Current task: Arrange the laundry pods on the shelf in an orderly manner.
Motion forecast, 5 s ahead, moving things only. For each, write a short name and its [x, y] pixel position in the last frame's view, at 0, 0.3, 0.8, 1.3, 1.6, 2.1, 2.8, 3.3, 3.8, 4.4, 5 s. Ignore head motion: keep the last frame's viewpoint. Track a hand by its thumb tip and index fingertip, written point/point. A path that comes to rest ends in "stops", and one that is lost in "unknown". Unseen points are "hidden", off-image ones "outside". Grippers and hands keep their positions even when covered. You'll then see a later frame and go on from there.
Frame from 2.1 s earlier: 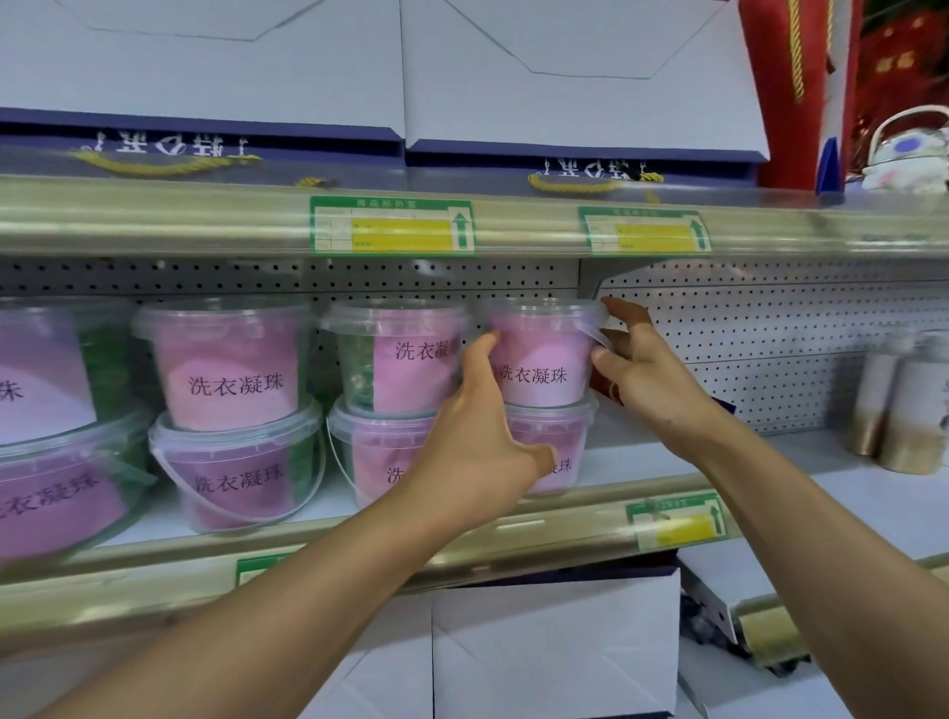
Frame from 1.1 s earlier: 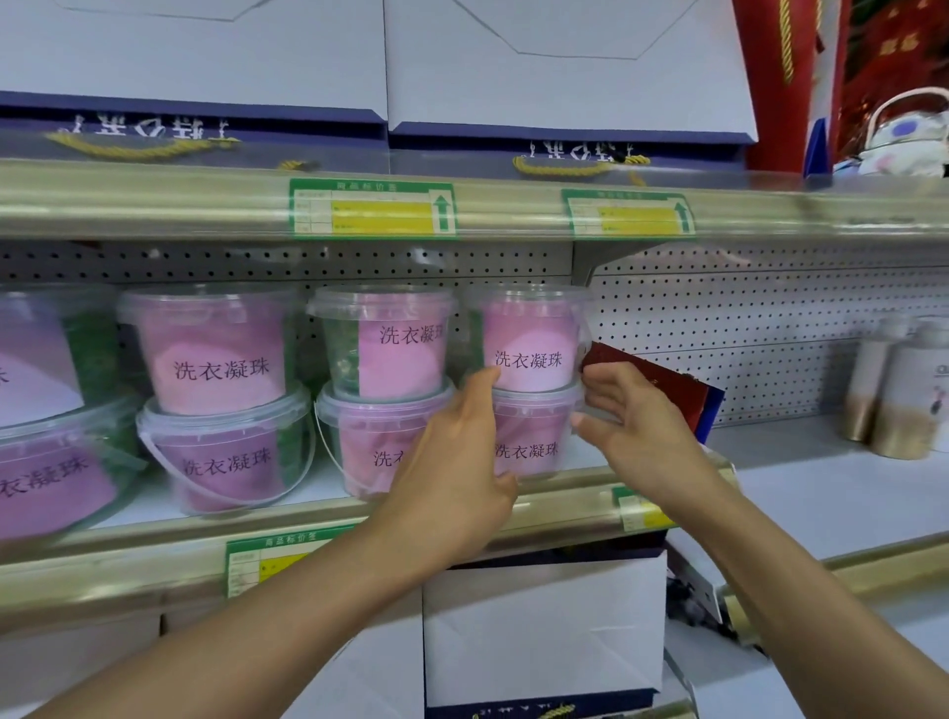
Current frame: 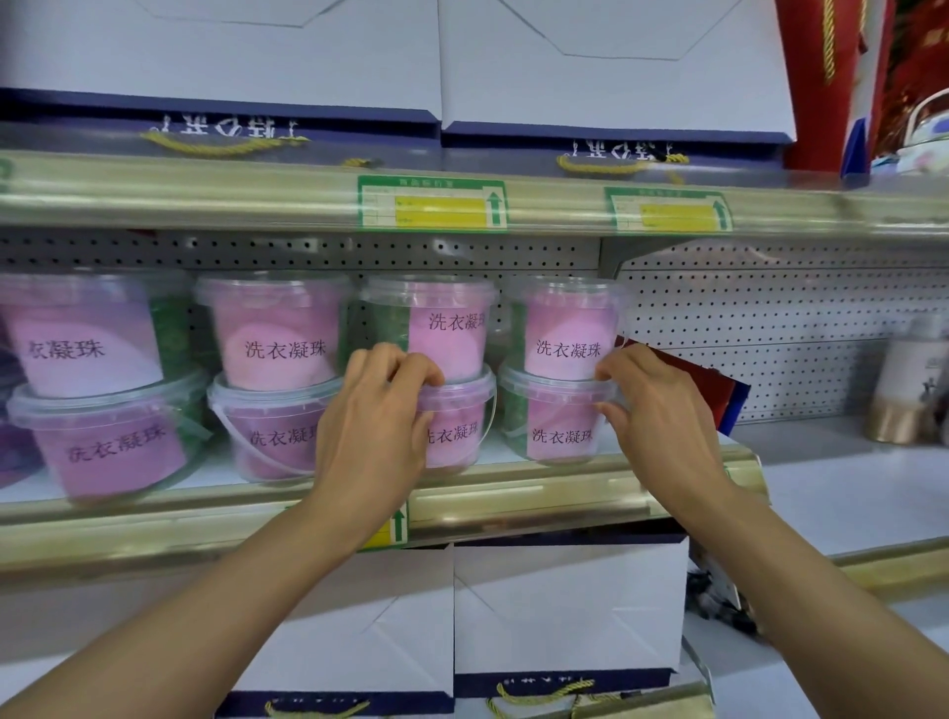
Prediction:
pink-labeled tub of green pods: [277, 332] [277, 332] [277, 332] [277, 332] [277, 332] [295, 332] [322, 335] [361, 334] stops
pink-labeled pod tub with handle: [271, 430] [271, 430] [271, 430] [271, 430] [271, 430] [303, 430] [344, 427] [400, 422] stops
left hand: [426, 424]/[430, 389] [426, 423]/[433, 389] [288, 477]/[307, 397] [75, 486]/[94, 401] [51, 471]/[68, 405] [62, 439]/[65, 400] [56, 433]/[59, 398] outside outside outside outside
right hand: [607, 418]/[605, 387] [610, 423]/[608, 390] [542, 449]/[537, 375] [420, 452]/[403, 386] [338, 456]/[320, 394] [323, 435]/[302, 397] [321, 431]/[299, 399] [241, 451]/[217, 385] outside outside outside

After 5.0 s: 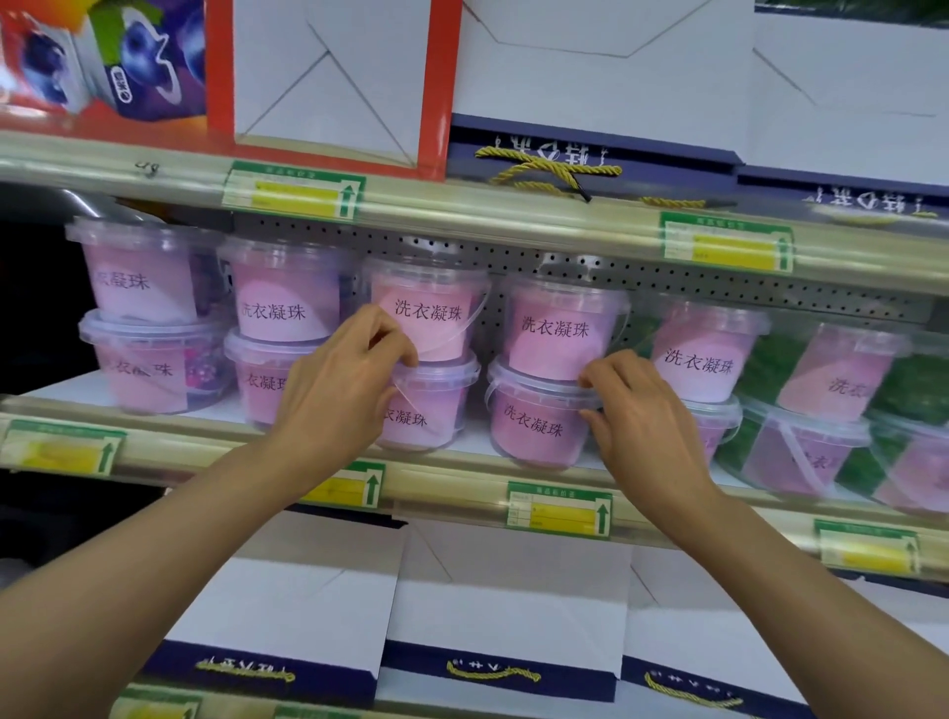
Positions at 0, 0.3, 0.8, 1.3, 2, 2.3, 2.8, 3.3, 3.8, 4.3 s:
pink-labeled pod tub with handle: [426, 402] [430, 403] [432, 403] [397, 387] stops
pink-labeled tub of purple pods: [271, 379] [271, 379] [271, 379] [271, 379] [271, 379] [287, 379] [299, 385] [309, 387] [325, 387] [325, 387]
pale pink-labeled pod tub: [144, 271] [144, 271] [144, 271] [144, 271] [144, 271] [145, 272] [139, 273] [136, 273] [123, 269] [123, 269]
pink-labeled tub of multicolored pods: [156, 363] [156, 363] [156, 363] [156, 363] [156, 363] [146, 366] [116, 366] [86, 361] [41, 352] [41, 352]
left hand: [384, 398]/[402, 365] [378, 399]/[401, 369] [368, 416]/[405, 374] [271, 398]/[292, 348] [119, 367]/[129, 327] [125, 357]/[133, 324] [117, 359]/[126, 326] [114, 366]/[126, 331] [125, 380]/[143, 320] [236, 442]/[260, 364]
right hand: [593, 421]/[594, 393] [591, 424]/[591, 395] [585, 428]/[589, 396] [520, 406]/[525, 354] [338, 398]/[327, 349] [337, 389]/[321, 353] [330, 389]/[316, 357] [318, 408]/[312, 366] [328, 425]/[321, 359] [440, 450]/[448, 389]

